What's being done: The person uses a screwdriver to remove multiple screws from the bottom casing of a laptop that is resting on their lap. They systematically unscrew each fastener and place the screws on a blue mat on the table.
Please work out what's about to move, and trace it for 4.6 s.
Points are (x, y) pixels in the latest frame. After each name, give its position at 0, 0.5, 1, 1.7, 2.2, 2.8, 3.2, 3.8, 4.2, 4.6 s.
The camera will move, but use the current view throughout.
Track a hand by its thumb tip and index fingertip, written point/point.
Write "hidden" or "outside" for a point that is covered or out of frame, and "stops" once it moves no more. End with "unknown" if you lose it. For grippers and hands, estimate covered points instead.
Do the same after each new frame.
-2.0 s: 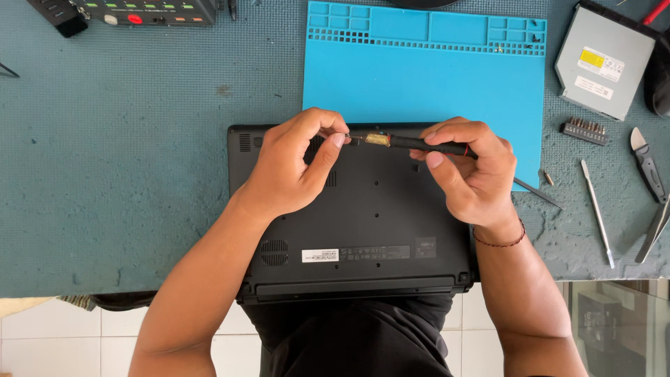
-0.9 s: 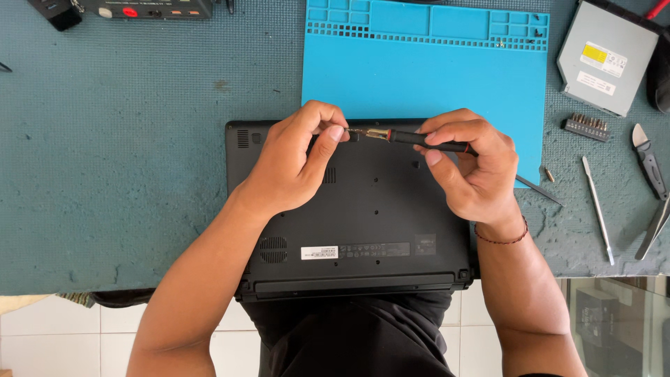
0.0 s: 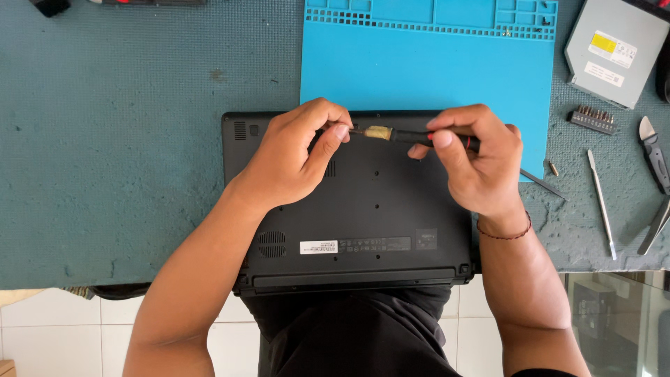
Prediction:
black and red screwdriver: (417, 137) (435, 168) (414, 265) (404, 277) stops
small black screw: (351, 131) (368, 181) hidden hidden hidden hidden hidden hidden hidden hidden
left hand: (341, 124)/(348, 130) (358, 167)/(366, 132) (344, 218)/(372, 143) stops
right hand: (439, 132)/(432, 130) (435, 165)/(444, 161) (404, 260)/(409, 258) (375, 272)/(420, 285) (385, 277)/(416, 276) (383, 277)/(414, 284) (379, 269)/(428, 290) (430, 283)/(411, 289) (386, 282)/(412, 278) (379, 278)/(415, 288)

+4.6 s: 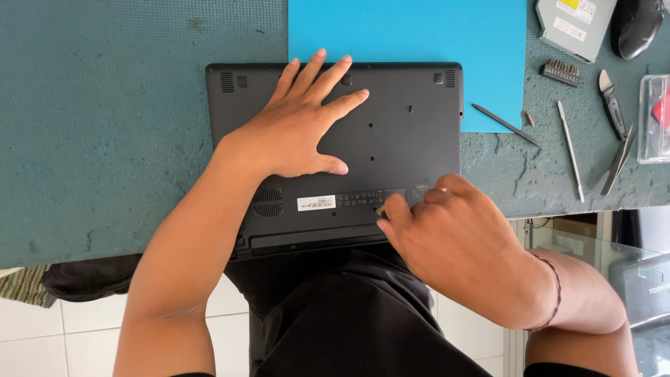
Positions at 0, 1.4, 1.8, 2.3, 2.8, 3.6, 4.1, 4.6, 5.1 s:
black and red screwdriver: (406, 218) (407, 219) (408, 219) (408, 218) (411, 216) (389, 79) (385, 85) (383, 88) (389, 94)
left hand: (342, 172)/(366, 93) (343, 172)/(367, 93) (343, 172)/(366, 93) (343, 172)/(367, 93) (344, 172)/(367, 93) (360, 94)/(369, 74) (358, 87)/(360, 92) (359, 74)/(363, 77) (323, 41)/(332, 46)
right hand: (383, 223)/(418, 228) (386, 224)/(421, 225) (391, 228)/(414, 216) (429, 211)/(409, 220) (397, 225)/(417, 222) (403, 87)/(410, 75) (401, 91)/(407, 84) (399, 92)/(395, 84) (410, 93)/(405, 86)

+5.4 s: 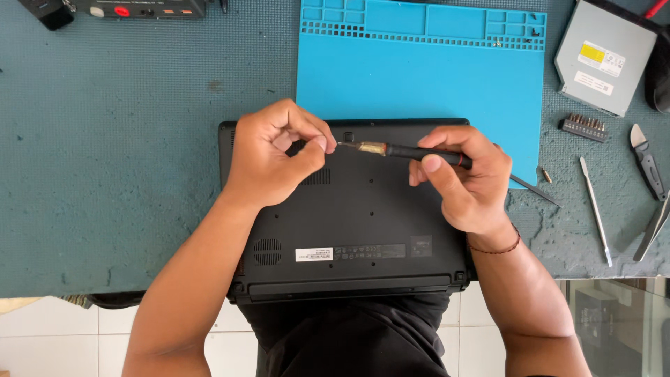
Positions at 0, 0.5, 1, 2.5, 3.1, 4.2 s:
black and red screwdriver: (406, 152) (410, 153) (406, 159) (399, 155) (354, 277) (349, 288)
small black screw: (335, 143) (341, 148) (345, 160) (342, 158) (306, 279) hidden
left hand: (322, 142)/(315, 146) (343, 154)/(336, 140) (337, 159)/(340, 158) (337, 162)/(340, 155) (310, 256)/(357, 164) (310, 267)/(358, 169)
right hand: (429, 154)/(422, 147) (428, 153)/(427, 147) (413, 161)/(412, 158) (402, 159)/(414, 147) (344, 273)/(349, 275) (322, 287)/(363, 300)

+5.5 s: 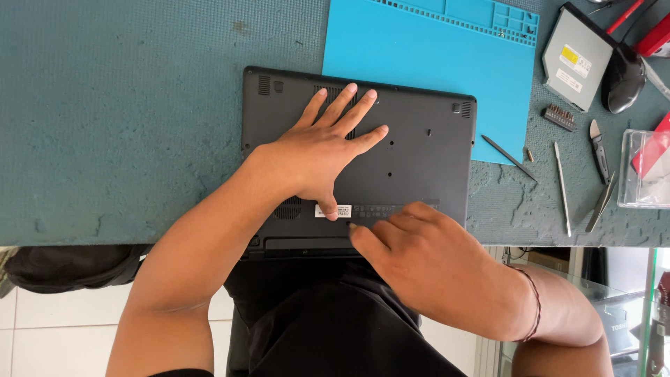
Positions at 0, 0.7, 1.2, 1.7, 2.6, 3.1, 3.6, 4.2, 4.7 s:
black and red screwdriver: (383, 231) (381, 232) (383, 233) (378, 234) (380, 232) (386, 232) (443, 207) (560, 34) (547, 27)
left hand: (327, 223)/(386, 129) (328, 223)/(387, 130) (328, 222)/(386, 129) (329, 223)/(386, 129) (328, 223)/(386, 130) (327, 221)/(387, 130) (373, 203)/(415, 139) (401, 146)/(415, 113) (391, 151)/(406, 116)
right hand: (395, 242)/(369, 239) (398, 240)/(366, 234) (357, 235)/(396, 239) (389, 234)/(355, 218) (392, 232)/(386, 240) (362, 237)/(387, 244) (446, 213)/(454, 208) (551, 40)/(566, 35) (541, 31)/(543, 47)

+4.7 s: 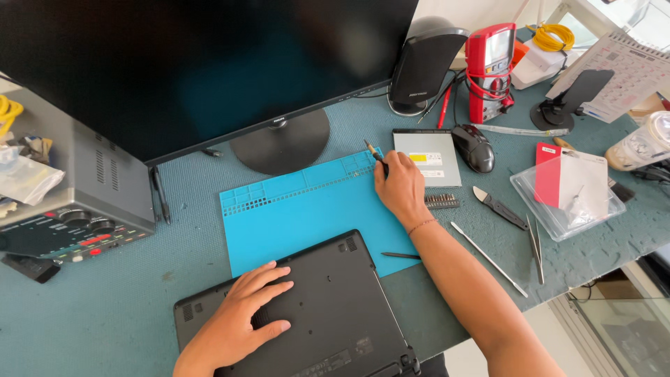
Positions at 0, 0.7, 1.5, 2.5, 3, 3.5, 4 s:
black and red screwdriver: (380, 159) (300, 258) (292, 309) (389, 175) (388, 173) (291, 304) (289, 308)
left hand: (289, 322)/(295, 283) (275, 308)/(264, 260) (265, 308)/(267, 307) (277, 307)/(280, 289) (275, 306)/(277, 291) (267, 308)/(267, 301) (268, 317)/(261, 318)
right hand: (378, 163)/(387, 170) (306, 255)/(312, 271) (299, 314)/(293, 311) (387, 179)/(389, 174) (387, 178)/(391, 174) (291, 306)/(285, 300) (290, 311)/(287, 301)

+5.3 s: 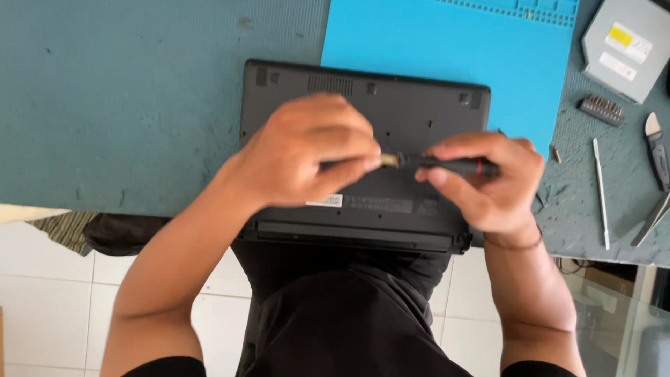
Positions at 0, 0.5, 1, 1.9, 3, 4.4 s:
black and red screwdriver: (433, 162) (417, 287) (421, 296) (554, 296) (536, 270) (523, 267)
small black screw: hidden (363, 285) (369, 295) (478, 257) hidden hidden
left hand: (378, 160)/(374, 161) (362, 284)/(361, 279) (373, 296)/(372, 291) (440, 275)/(441, 263) (458, 239)/(477, 239) (461, 241)/(474, 234)
right hand: (426, 169)/(438, 154) (430, 291)/(434, 283) (440, 283)/(437, 306) (554, 297)/(574, 297) (506, 255)/(524, 264) (501, 267)/(524, 248)

